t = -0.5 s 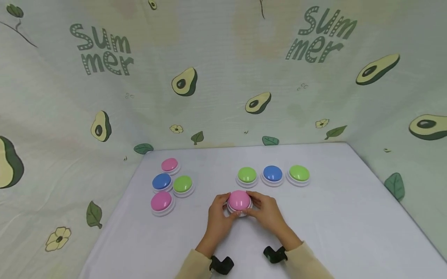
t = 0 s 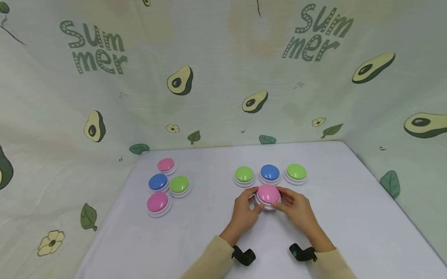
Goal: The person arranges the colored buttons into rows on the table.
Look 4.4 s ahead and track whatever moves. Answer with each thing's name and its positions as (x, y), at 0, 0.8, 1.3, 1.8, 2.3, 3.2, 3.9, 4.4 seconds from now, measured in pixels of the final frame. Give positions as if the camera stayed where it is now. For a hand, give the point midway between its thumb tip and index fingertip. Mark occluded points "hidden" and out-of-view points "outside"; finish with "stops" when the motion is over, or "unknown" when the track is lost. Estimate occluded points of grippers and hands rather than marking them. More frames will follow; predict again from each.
pink round button: (268, 195) (311, 187) (323, 186) (324, 182) (325, 179) (324, 176) stops
left hand: (263, 198) (305, 194) (321, 197) (324, 195) (326, 192) (325, 192) (326, 189) (316, 197)
right hand: (277, 198) (322, 191) (333, 189) (335, 187) (336, 184) (336, 181) (336, 181) (331, 180)

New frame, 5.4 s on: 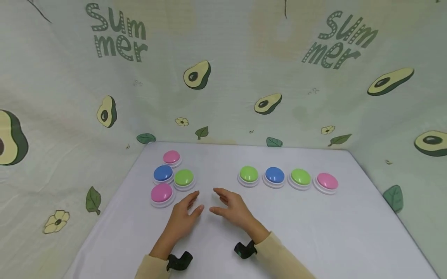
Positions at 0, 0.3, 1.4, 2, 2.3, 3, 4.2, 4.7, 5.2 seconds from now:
pink round button: (162, 194) (163, 194) (162, 193) (168, 197) (176, 198) (216, 197) (252, 199) stops
left hand: (201, 200) (164, 198) (154, 198) (160, 202) (170, 203) (211, 201) (249, 204) (248, 204) (244, 205)
right hand: (213, 201) (190, 204) (170, 198) (172, 201) (182, 201) (222, 202) (259, 204) stops

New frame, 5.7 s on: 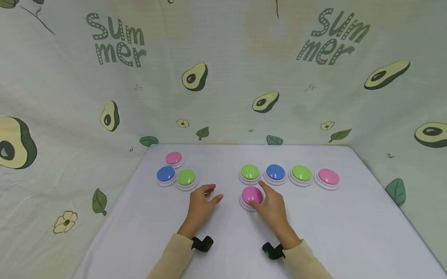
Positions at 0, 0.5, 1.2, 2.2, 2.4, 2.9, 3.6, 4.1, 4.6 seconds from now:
green round button: (186, 179) (186, 178) (186, 178) (190, 179) (190, 180) (194, 182) (213, 182) (233, 185) (254, 188)
left hand: (219, 192) (186, 180) (182, 181) (183, 184) (184, 185) (188, 186) (209, 186) (231, 189) (251, 191)
right hand: (256, 194) (225, 198) (200, 191) (196, 183) (195, 183) (199, 184) (219, 185) (240, 190) (262, 192)

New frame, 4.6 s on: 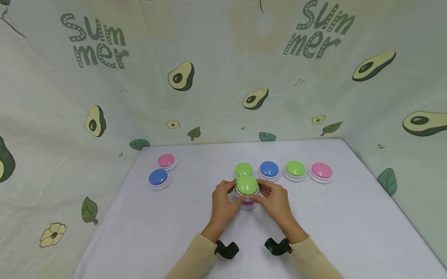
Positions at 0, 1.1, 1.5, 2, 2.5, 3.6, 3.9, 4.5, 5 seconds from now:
green round button: (247, 187) (276, 192) (276, 193) stops
left hand: (244, 190) (277, 204) (276, 205) (277, 207) (276, 211) (193, 194) (174, 191) (154, 186) (153, 182)
right hand: (255, 190) (284, 196) (283, 196) (283, 195) (279, 193) (208, 190) (189, 194) (178, 201) (173, 197)

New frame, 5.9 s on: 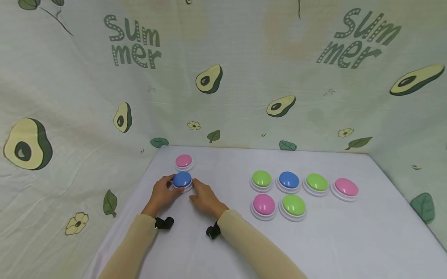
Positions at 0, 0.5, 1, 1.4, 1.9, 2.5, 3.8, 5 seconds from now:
blue round button: (182, 181) (185, 184) (189, 187) (196, 187) (212, 189) (239, 193) (322, 200) (329, 207)
left hand: (177, 184) (179, 189) (183, 191) (190, 192) (207, 193) (235, 197) (320, 214) (333, 224)
right hand: (191, 189) (193, 187) (196, 188) (202, 189) (218, 191) (246, 196) (329, 204) (334, 211)

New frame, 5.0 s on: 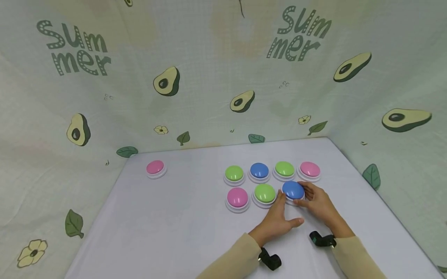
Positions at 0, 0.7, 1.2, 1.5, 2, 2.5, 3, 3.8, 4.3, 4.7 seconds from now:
pink round button: (155, 167) (155, 167) (155, 167) (155, 167) (155, 167) (155, 167) (155, 167) (154, 168) (164, 173) (170, 176)
left hand: (297, 206) (296, 209) (291, 212) (272, 227) (199, 203) (154, 182) (143, 176) (148, 172) (157, 176) (163, 181)
right hand: (298, 194) (299, 195) (298, 196) (298, 190) (243, 185) (189, 194) (167, 197) (166, 193) (173, 187) (175, 181)

